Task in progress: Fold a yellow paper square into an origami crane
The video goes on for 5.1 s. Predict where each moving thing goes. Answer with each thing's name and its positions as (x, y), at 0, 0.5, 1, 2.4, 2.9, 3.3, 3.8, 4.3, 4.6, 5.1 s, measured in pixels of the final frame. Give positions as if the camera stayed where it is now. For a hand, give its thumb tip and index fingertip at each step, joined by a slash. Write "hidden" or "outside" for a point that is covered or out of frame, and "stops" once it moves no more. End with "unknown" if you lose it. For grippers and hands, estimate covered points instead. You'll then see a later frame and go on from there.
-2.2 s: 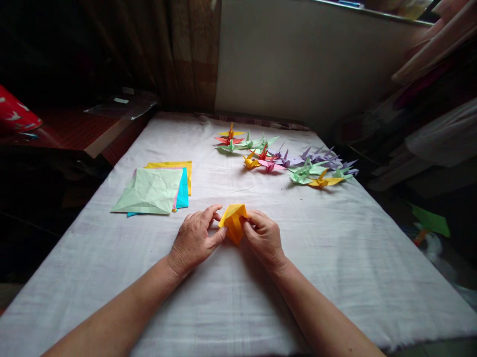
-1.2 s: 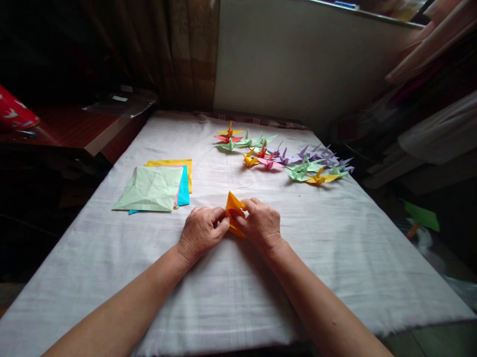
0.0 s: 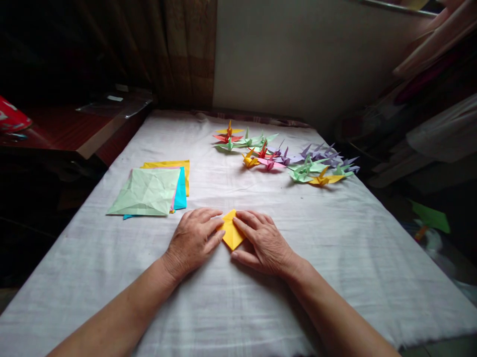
yellow origami paper: (232, 231) (232, 232) (232, 232) (233, 229) (234, 229) (232, 219) (233, 225) (227, 222) (221, 221) (220, 226)
left hand: (221, 231)/(225, 225) (223, 233)/(229, 224) (222, 234)/(231, 225) (231, 243)/(230, 223) (232, 252)/(230, 222) (226, 236)/(231, 224) (216, 224)/(217, 220) (219, 225)/(213, 203) (211, 219)/(206, 197) (209, 221)/(217, 199)
right hand: (232, 253)/(230, 222) (230, 257)/(228, 220) (225, 253)/(224, 219) (246, 225)/(239, 212) (257, 237)/(238, 218) (245, 226)/(235, 226) (246, 225)/(241, 222) (244, 226)/(243, 215) (240, 240)/(231, 231) (236, 232)/(228, 221)

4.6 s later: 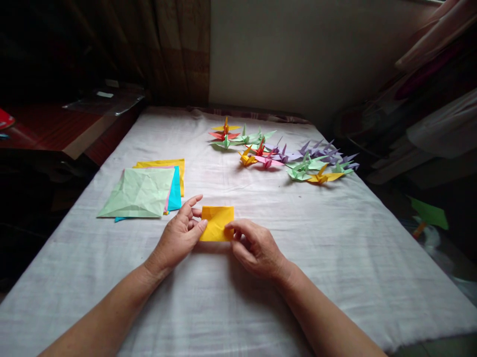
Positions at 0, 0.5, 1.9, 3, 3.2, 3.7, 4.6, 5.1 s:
left hand: (206, 221)/(201, 197) (204, 223)/(212, 200) (210, 236)/(209, 238) (210, 235)/(209, 237) (211, 231)/(207, 236) (208, 228)/(205, 229) (206, 233)/(204, 235) (209, 234)/(209, 231)
right hand: (236, 242)/(227, 233) (232, 233)/(224, 222) (227, 233)/(225, 233) (227, 231)/(227, 234) (227, 230)/(228, 233) (230, 230)/(229, 232) (233, 227)/(224, 214) (228, 223)/(221, 220)

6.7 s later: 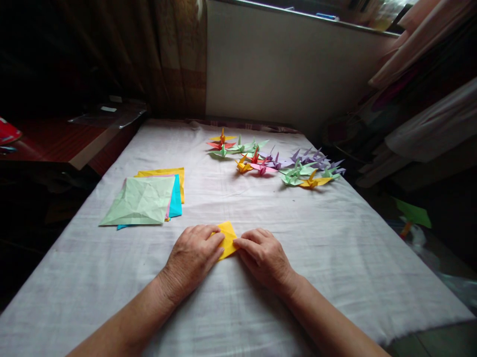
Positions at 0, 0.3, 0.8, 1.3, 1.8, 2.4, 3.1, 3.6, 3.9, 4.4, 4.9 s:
left hand: (220, 246)/(223, 243) (220, 236)/(223, 234) (220, 250)/(221, 244) (221, 246)/(221, 243) (221, 239)/(221, 240) (219, 239)/(220, 240) (215, 237)/(219, 238) (218, 250)/(224, 243) (220, 254)/(224, 246) (219, 258)/(225, 244) (218, 259)/(226, 243)
right hand: (240, 245)/(235, 246) (236, 249)/(236, 254) (235, 253)/(232, 247) (239, 245)/(236, 247) (236, 240)/(238, 246) (236, 239)/(232, 237) (237, 238)/(233, 237) (236, 245)/(232, 238) (249, 250)/(234, 235) (253, 246)/(231, 237) (241, 241)/(230, 235)

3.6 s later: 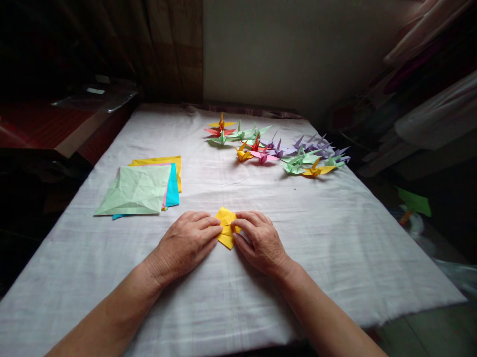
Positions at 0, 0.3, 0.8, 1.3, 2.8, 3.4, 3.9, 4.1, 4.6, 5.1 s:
yellow origami paper: (226, 227) (227, 230) (226, 231) (224, 230) (233, 221) (231, 219) stops
left hand: (216, 239)/(223, 232) (218, 243)/(223, 235) (218, 247)/(224, 233) (217, 248)/(224, 233) (220, 236)/(228, 228) (226, 232)/(227, 227) (221, 223)/(219, 224) (220, 222)/(218, 223) (223, 224)/(218, 224) (210, 219)/(219, 215)
right hand: (235, 234)/(231, 227) (247, 239)/(232, 225) (252, 235)/(229, 226) (240, 230)/(229, 224) (253, 226)/(240, 213) (234, 239)/(234, 230) (240, 225)/(241, 229) (241, 223)/(240, 219) (230, 223)/(238, 226) (244, 224)/(248, 217)

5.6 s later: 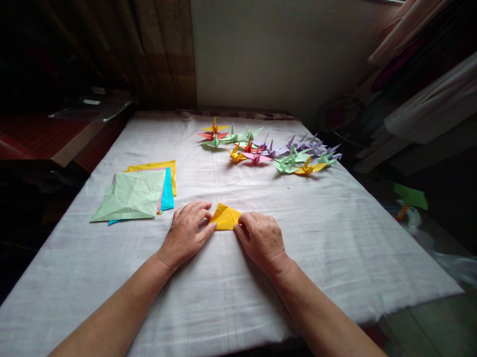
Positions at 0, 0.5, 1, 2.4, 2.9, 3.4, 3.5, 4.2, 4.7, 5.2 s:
yellow origami paper: (225, 218) (221, 216) (219, 215) (216, 223) (218, 226) (218, 227) stops
left hand: (212, 224)/(211, 222) (209, 223)/(215, 203) (208, 221)/(214, 217) (212, 233)/(214, 234) (212, 229)/(213, 226) (211, 229)/(213, 228) (213, 229)/(212, 229) (206, 230)/(212, 228) (213, 227)/(218, 221) (215, 227)/(218, 225)
right hand: (237, 225)/(240, 228) (233, 221)/(234, 226) (225, 235)/(223, 224) (219, 234)/(215, 225) (228, 230)/(227, 232) (229, 227)/(228, 230) (226, 228)/(228, 230) (234, 226)/(232, 228) (229, 230)/(233, 232) (229, 230)/(234, 233)

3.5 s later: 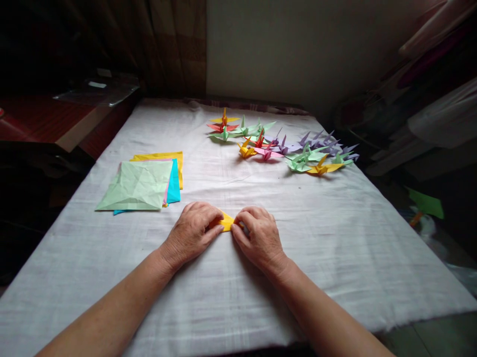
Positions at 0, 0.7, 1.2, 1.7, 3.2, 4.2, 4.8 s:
yellow origami paper: (227, 223) (225, 223) (225, 225) (227, 225) (215, 211) (214, 204) (214, 204)
left hand: (221, 226)/(220, 225) (213, 225)/(219, 224) (220, 223)/(225, 217) (222, 223)/(225, 221) (206, 221)/(215, 215) (209, 215)/(207, 216) (207, 211)/(205, 212)
right hand: (234, 225)/(235, 227) (242, 224)/(239, 225) (236, 227)/(240, 230) (236, 227)/(241, 230) (226, 205)/(217, 203) (221, 210)/(220, 214) (220, 209)/(221, 209)

